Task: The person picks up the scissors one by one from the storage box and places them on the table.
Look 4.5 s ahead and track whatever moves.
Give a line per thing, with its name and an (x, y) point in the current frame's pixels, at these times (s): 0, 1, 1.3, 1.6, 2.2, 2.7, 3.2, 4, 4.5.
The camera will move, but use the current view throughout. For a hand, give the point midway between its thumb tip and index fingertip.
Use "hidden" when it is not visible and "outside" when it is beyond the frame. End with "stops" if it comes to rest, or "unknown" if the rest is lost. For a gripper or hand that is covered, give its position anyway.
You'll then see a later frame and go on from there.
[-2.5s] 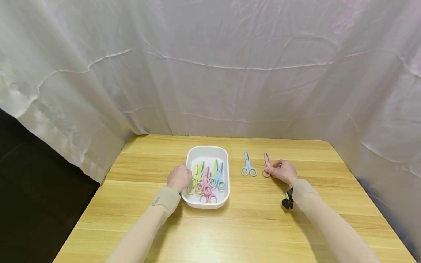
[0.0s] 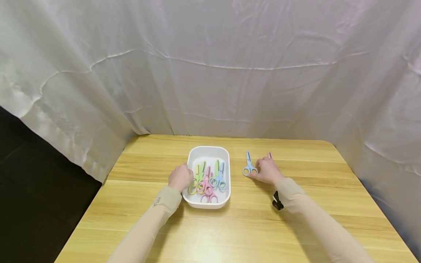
right hand: (254, 172) (256, 167) (263, 167) (265, 170) (266, 171) (265, 164) (257, 157) (228, 151) (212, 158)

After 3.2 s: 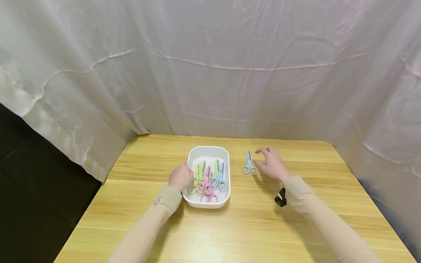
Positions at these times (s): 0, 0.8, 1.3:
right hand: (256, 157) (228, 151) (212, 158)

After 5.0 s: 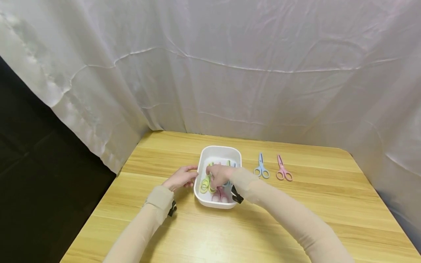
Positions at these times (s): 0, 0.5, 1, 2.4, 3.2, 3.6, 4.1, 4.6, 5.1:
pink scissors: (216, 178) (216, 173) (219, 166) (227, 157) (233, 158) (239, 161) (251, 164) (262, 168) (276, 171)
right hand: (211, 182) (213, 177) (215, 169) (228, 154) (233, 156) (240, 158) (251, 162) (262, 165) (277, 166)

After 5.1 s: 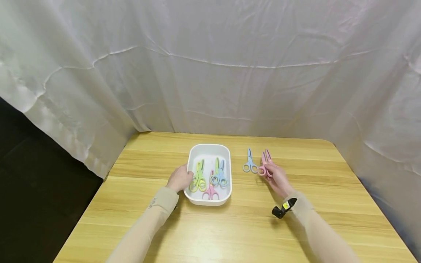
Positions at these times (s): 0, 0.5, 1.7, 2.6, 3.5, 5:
pink scissors: (264, 165) (280, 165) (293, 165) stops
right hand: (265, 160) (280, 163) (295, 164) stops

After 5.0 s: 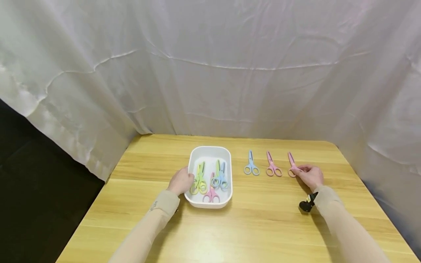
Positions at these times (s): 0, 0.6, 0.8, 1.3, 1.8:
right hand: (296, 169) (298, 166) (301, 163) (277, 149) (238, 149)

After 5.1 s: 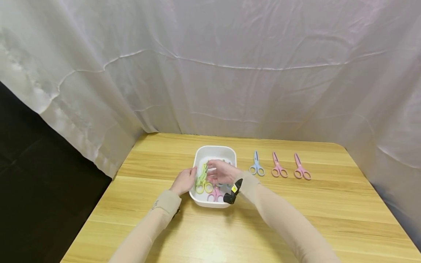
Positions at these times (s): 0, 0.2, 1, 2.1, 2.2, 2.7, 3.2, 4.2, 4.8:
green scissors: (204, 175) (204, 175) (204, 174) (207, 173) (207, 173) (209, 170) (210, 169) (218, 167) (228, 167)
right hand: (207, 166) (207, 166) (207, 168) (205, 170) (206, 170) (208, 168) (207, 167) (217, 164) (228, 162)

